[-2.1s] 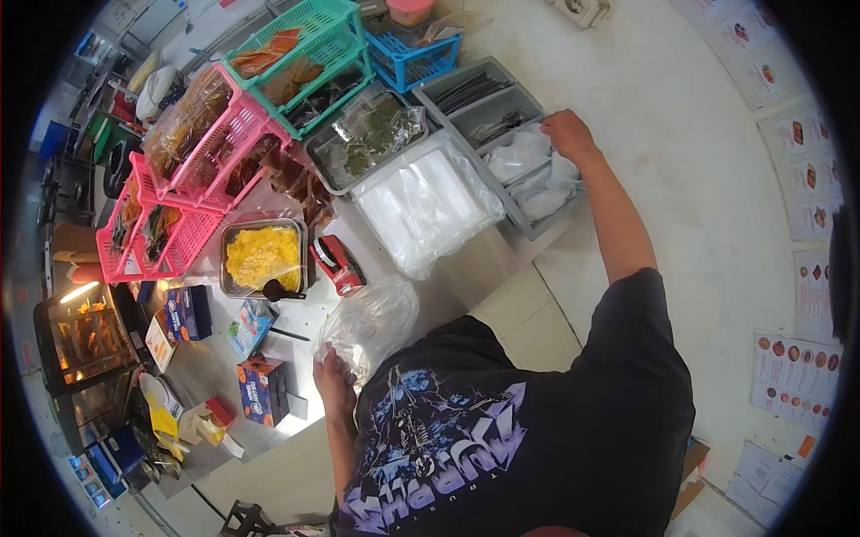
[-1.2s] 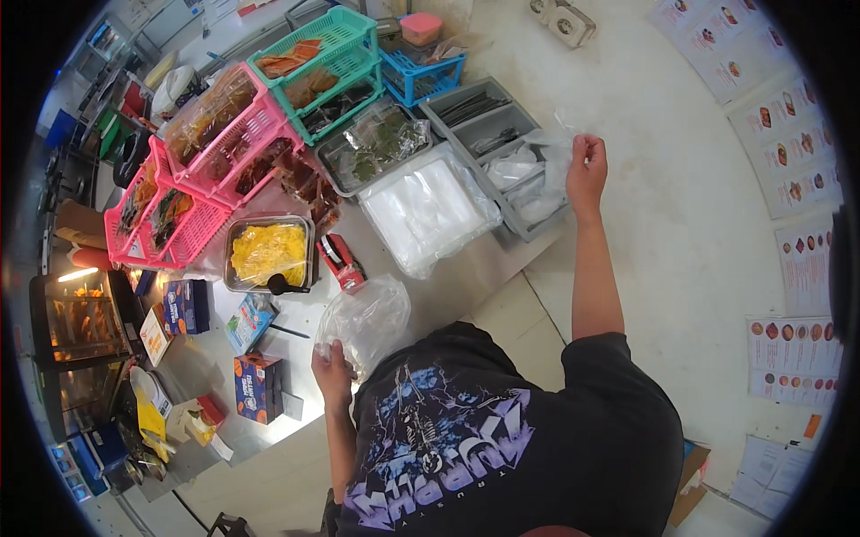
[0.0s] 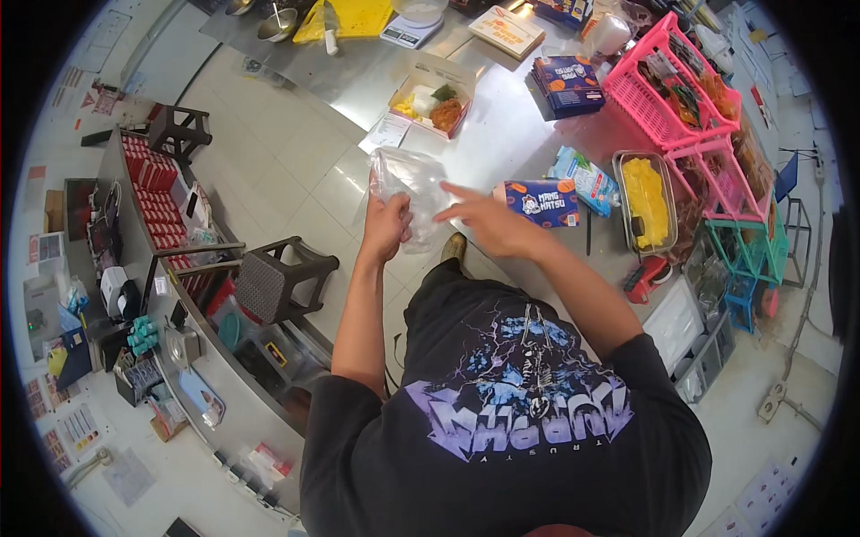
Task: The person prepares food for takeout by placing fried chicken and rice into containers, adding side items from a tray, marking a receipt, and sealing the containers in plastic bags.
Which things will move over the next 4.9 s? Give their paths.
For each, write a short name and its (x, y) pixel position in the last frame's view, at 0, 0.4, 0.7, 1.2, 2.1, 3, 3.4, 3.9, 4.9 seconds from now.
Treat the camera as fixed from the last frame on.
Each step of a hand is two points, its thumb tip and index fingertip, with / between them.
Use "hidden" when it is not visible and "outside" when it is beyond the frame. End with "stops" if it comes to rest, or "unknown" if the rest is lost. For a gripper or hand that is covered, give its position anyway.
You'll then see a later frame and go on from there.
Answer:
large clear plastic bag: (410, 196) (468, 163) (465, 171) (451, 168) (456, 169) (463, 174) (457, 165) (469, 166) (473, 164)
blue and orange takeout box: (540, 203) (533, 202) (583, 142) (452, 177) (455, 168) hidden hidden hidden hidden
blue and orange takeout box: (537, 217) (537, 217) (537, 217) (537, 217) (547, 150) (464, 170) (451, 164) (465, 159) (472, 169)
white paper receipt: (511, 239) (511, 239) (511, 239) (511, 239) (511, 239) (510, 229) (481, 161) (486, 176) (488, 178)
left hand: (407, 197)/(395, 178) (423, 161)/(422, 165) (431, 177)/(434, 169) (409, 157)/(410, 143) (430, 168)/(420, 159) (448, 169)/(435, 165) (431, 149)/(419, 131) (475, 185)/(478, 157) (466, 174)/(467, 145)
right hand: (476, 224)/(445, 199) (550, 231)/(550, 171) (564, 190)/(596, 140) (469, 205)/(457, 153) (531, 191)/(565, 138) (518, 216)/(539, 200) (488, 163)/(506, 141) (505, 165)/(523, 161) (499, 180)/(495, 157)

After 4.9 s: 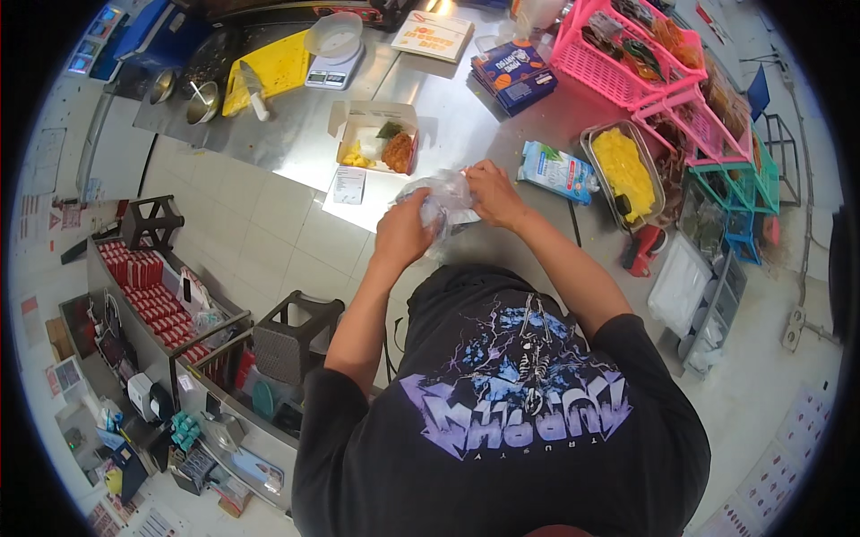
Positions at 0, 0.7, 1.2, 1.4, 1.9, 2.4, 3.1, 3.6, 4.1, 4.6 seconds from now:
large clear plastic bag: (441, 201) (448, 192) (430, 199) (428, 197) (445, 203) (522, 222) (637, 289) (576, 279) (605, 285) (603, 289)
blue and orange takeout box: (441, 209) (450, 214) (446, 207) (460, 210) (457, 210) (544, 246) (644, 305) (586, 287) (614, 294) (613, 295)
white paper receipt: (460, 211) (462, 207) (464, 204) (470, 213) (469, 214) hidden hidden hidden (629, 295) (630, 296)
left hand: (436, 219)/(428, 188) (448, 215)/(436, 186) (427, 239)/(413, 196) (443, 236)/(431, 200) (443, 198)/(434, 190) (512, 205)/(507, 212) (634, 282)/(640, 272) (569, 277)/(565, 270) (601, 287)/(595, 278) (591, 294)/(598, 285)
right hand: (471, 206)/(461, 184) (463, 210)/(459, 188) (420, 213)/(425, 187) (420, 211)/(428, 186) (432, 236)/(431, 205) (558, 290)/(558, 292) (685, 324)/(683, 320) (680, 346)/(678, 346) (680, 355)/(680, 353) (693, 351)/(692, 350)

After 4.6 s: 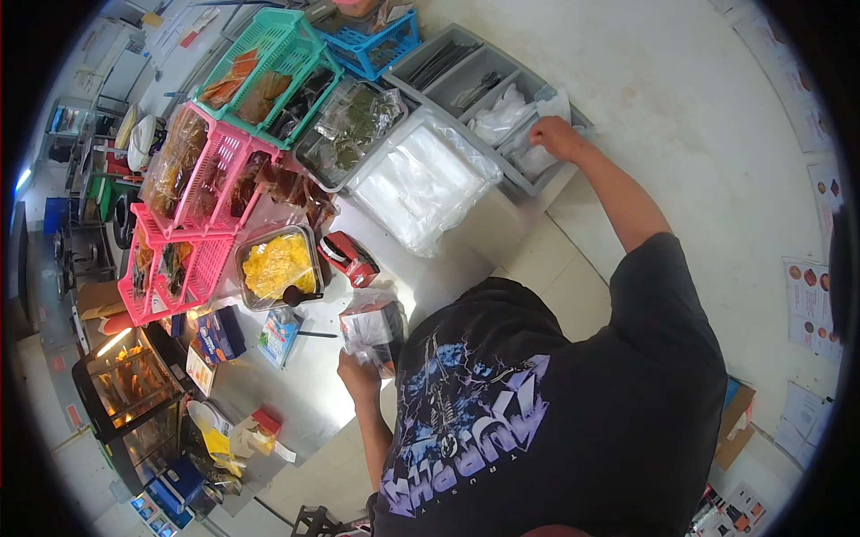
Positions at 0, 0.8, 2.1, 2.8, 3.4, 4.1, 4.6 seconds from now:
large clear plastic bag: (370, 334) (371, 330) (363, 339) (359, 343) (361, 344) (361, 344) (365, 317)
blue and orange takeout box: (374, 330) (375, 327) (376, 348) (374, 349) (377, 350) (375, 346) hidden
small crumpled translucent plastic bag: (554, 106) (551, 113) (484, 190) stops
left hand: (365, 357)/(360, 346) (368, 360)/(364, 343) (364, 339)/(357, 334) (364, 341)/(366, 347) (363, 339)/(368, 342) (363, 341)/(371, 342) (374, 330)/(368, 327)
right hand: (536, 138)/(535, 138) (551, 124)/(552, 116) (371, 329)/(367, 323) (362, 337)/(368, 332) (363, 335)/(368, 333) (371, 342)/(378, 339) (370, 309)/(361, 306)

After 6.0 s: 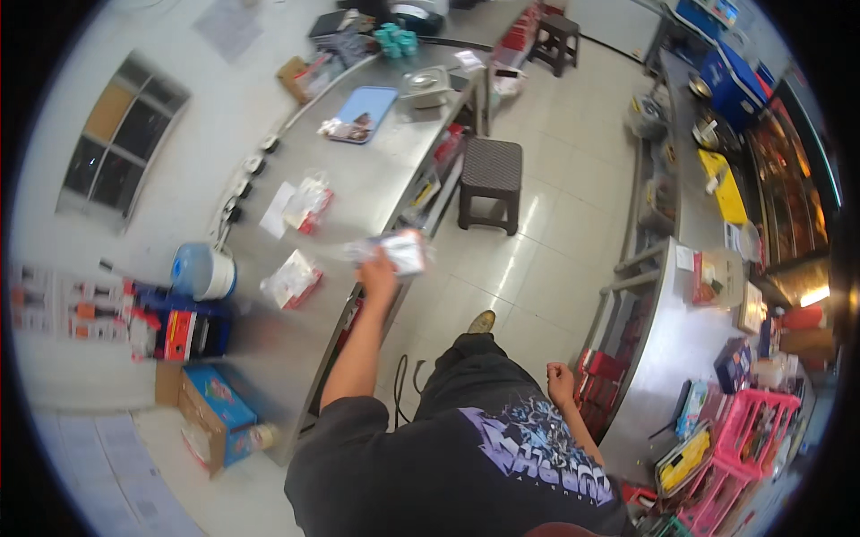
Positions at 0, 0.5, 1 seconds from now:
large clear plastic bag: (390, 252) (298, 222) hidden
blue and orange takeout box: (402, 251) (305, 235) hidden
left hand: (369, 255)/(372, 269) (319, 216)/(289, 240) (613, 221)/(622, 219)
right hand: (545, 364)/(544, 366) (600, 365)/(600, 365) (634, 435)/(632, 443)

